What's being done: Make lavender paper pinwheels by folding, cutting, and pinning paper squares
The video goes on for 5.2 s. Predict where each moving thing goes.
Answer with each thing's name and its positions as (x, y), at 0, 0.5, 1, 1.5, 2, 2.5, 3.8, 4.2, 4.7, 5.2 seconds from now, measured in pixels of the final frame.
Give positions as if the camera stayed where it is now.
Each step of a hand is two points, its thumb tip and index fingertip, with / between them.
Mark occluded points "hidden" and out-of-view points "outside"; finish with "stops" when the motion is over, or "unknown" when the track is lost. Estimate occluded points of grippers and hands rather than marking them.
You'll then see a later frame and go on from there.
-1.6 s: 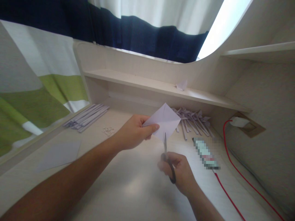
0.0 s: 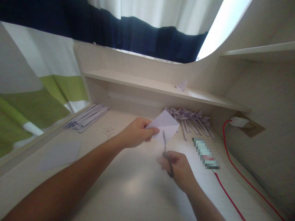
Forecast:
lavender paper square with diagonal slits: (164, 126) (164, 127) (165, 128) (166, 128) (149, 121) (162, 147) (163, 121) (162, 122) stops
scissors with dark handles: (166, 155) (166, 154) (167, 153) (167, 153) (172, 149) (179, 147) (165, 157) stops
left hand: (159, 131)/(151, 138) (159, 131)/(153, 138) (160, 132)/(153, 139) (160, 132)/(154, 139) (147, 123)/(144, 125) (159, 143)/(157, 145) (157, 127)/(155, 134) (157, 129)/(156, 133) (157, 129)/(156, 132) (156, 129)/(155, 134)
right hand: (156, 159)/(165, 168) (157, 157)/(165, 168) (157, 157)/(166, 168) (157, 157)/(166, 167) (161, 152)/(166, 157) (166, 150)/(169, 156) (154, 163)/(163, 167) stops

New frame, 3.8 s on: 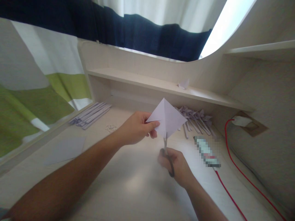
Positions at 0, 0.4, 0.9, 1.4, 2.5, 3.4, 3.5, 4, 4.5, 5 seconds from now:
lavender paper square with diagonal slits: (165, 118) (164, 120) (164, 120) (164, 121) (162, 120) (165, 123) (165, 124) (166, 125) (165, 126) (160, 129)
left hand: (159, 124)/(157, 131) (159, 126)/(158, 130) (159, 126)/(158, 129) (158, 126)/(157, 132) (157, 126)/(154, 134) (160, 130)/(155, 139) (160, 130)/(156, 139) (160, 131)/(156, 140) (160, 131)/(161, 132) (159, 125)/(161, 127)

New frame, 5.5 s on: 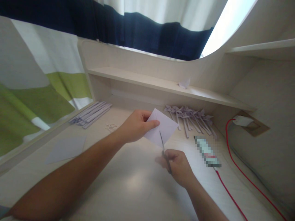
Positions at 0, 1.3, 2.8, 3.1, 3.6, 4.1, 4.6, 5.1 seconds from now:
lavender paper square with diagonal slits: (160, 128) (161, 120) (147, 142) (144, 144) (140, 142) (144, 147) (145, 151) (146, 152)
scissors with dark handles: (164, 153) (181, 142) (172, 160) (164, 164) (153, 160) (153, 174) stops
left hand: (160, 123)/(161, 125) (160, 116)/(159, 116) (150, 145)/(150, 142) (147, 147)/(144, 146) (142, 142)/(140, 140) (147, 150)/(147, 145) (148, 152)/(147, 148) (148, 153)/(148, 151)
right hand: (154, 158)/(165, 166) (169, 143)/(169, 145) (167, 168)/(176, 173) (169, 174)/(172, 178) (161, 161)/(159, 163) (158, 166)/(154, 166) stops

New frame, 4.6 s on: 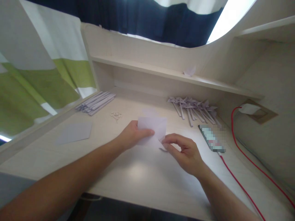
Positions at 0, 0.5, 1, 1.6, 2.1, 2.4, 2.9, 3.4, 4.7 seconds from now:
right hand: (165, 145)/(162, 144) (164, 145)/(163, 145) (164, 144)/(162, 144) (164, 146)/(162, 145) (164, 144)/(162, 141) (165, 144)/(163, 142) (164, 144)/(164, 141) (165, 144)/(164, 142) (165, 142)/(168, 141)

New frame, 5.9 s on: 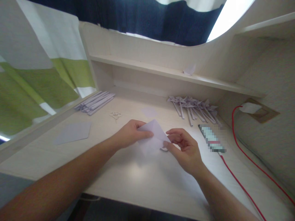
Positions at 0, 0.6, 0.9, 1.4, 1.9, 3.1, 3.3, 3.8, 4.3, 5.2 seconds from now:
lavender paper square with diagonal slits: (153, 137) (158, 123) (155, 126) (151, 127) (151, 130) (153, 132) stops
left hand: (154, 135)/(153, 136) (156, 131)/(156, 131) (153, 126)/(153, 128) (156, 130)/(152, 131) (155, 131)/(152, 131) (156, 133)/(155, 133) stops
right hand: (165, 143)/(167, 135) (165, 139)/(167, 133) (165, 143)/(160, 138) (163, 145)/(158, 142) (162, 146)/(158, 145) (160, 145)/(161, 145) (161, 144)/(162, 144) (161, 144)/(162, 142) stops

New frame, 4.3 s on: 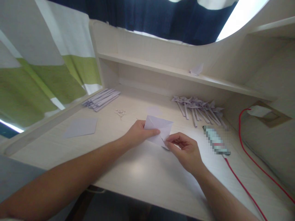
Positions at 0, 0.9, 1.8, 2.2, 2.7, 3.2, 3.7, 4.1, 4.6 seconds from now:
left hand: (160, 132)/(159, 130) (160, 132)/(159, 130) (160, 132)/(159, 131) (159, 131)/(159, 129) (159, 130)/(159, 129) (159, 131)/(159, 129) (160, 133)/(159, 128) (160, 127)/(157, 127) (163, 139)/(162, 139)
right hand: (165, 143)/(167, 142) (167, 142)/(168, 140) (165, 142)/(170, 140) (165, 142)/(166, 138) (165, 142)/(166, 142) (165, 141)/(167, 141) (167, 140)/(171, 138) (174, 134)/(172, 129) (166, 138)/(167, 141)

